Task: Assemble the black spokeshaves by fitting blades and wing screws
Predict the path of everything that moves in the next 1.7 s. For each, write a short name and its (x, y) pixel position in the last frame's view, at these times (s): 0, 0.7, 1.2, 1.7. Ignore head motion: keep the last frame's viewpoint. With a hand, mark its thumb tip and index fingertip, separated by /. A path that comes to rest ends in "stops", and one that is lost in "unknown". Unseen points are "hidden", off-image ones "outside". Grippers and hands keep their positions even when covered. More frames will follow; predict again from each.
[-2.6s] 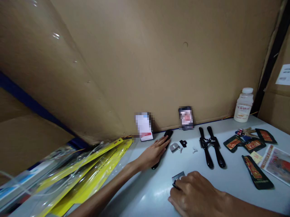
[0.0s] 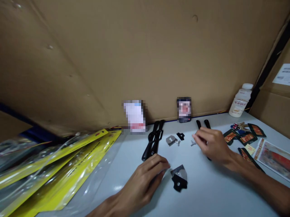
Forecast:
black cap plate: (179, 183) (182, 181) (184, 171) (186, 161)
left hand: (162, 171)/(173, 169) (158, 176)/(175, 163) unknown
right hand: (195, 134)/(197, 143) (173, 183)/(173, 182) unknown

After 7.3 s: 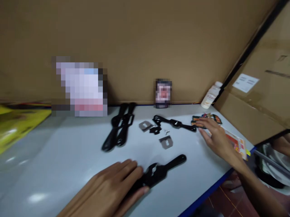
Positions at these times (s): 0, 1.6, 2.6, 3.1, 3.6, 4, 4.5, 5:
right hand: (199, 130)/(194, 126) (152, 165)/(158, 174) (153, 168)/(154, 170) (155, 172)/(154, 178) (159, 173)/(155, 181) (159, 166)/(153, 172) (157, 165)/(155, 171) (153, 165)/(154, 170)

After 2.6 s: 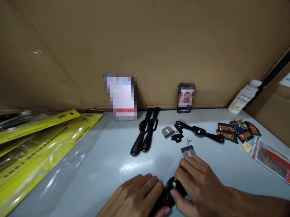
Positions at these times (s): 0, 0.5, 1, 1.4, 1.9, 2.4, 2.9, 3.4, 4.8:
right hand: (175, 184)/(175, 186) (177, 189)/(175, 196) (182, 192)/(177, 202) (181, 185)/(174, 190) (179, 182)/(177, 188) (175, 182)/(176, 186) (172, 193)/(175, 199) (173, 191)/(173, 192) (167, 190)/(171, 183)

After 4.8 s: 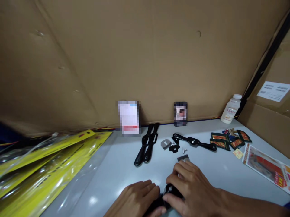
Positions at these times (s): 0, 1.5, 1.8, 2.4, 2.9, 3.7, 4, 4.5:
black spokeshave: (167, 197) (165, 198) (165, 199) (166, 198) (166, 197) (167, 197) (173, 193) (172, 194)
silver wing screw: (170, 189) hidden hidden hidden hidden (170, 190) (185, 153) (182, 161)
left hand: (165, 202)/(158, 205) (166, 201)/(159, 205) (166, 200)/(158, 206) (166, 201)/(157, 207) (166, 202)/(156, 208) (165, 201)/(160, 205) (165, 201)/(155, 210) (166, 203)/(155, 212)
right hand: (164, 195)/(168, 188) (169, 190)/(169, 196) (168, 191)/(169, 196) (167, 186)/(170, 192) (171, 194)/(171, 199) (171, 193)/(164, 198) (187, 154)/(185, 158) (182, 160)/(181, 162)

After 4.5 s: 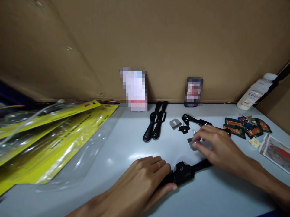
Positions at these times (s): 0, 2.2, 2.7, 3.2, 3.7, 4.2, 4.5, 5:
black cap plate: (182, 169) (184, 139) stops
silver wing screw: (193, 143) (201, 137) stops
red and white snack packet: (277, 152) (277, 152) outside hidden outside outside outside outside
right hand: (193, 143)/(192, 145) outside outside outside outside outside outside outside

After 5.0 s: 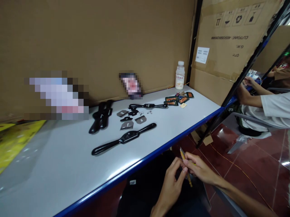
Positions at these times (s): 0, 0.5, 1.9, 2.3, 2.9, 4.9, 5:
red and white snack packet: (186, 166) (189, 165) (186, 183) (197, 207) (191, 178) (224, 121) (220, 115)
small yellow wrapper: hidden hidden (210, 154) (216, 154) (226, 154) hidden hidden
left hand: (187, 165)/(188, 172) (195, 180)/(186, 157) (201, 197)/(184, 160) outside/(197, 197) (208, 200)/(189, 165) unknown
right hand: (182, 160)/(186, 166) (186, 160)/(187, 167) (206, 152)/(206, 155) unknown

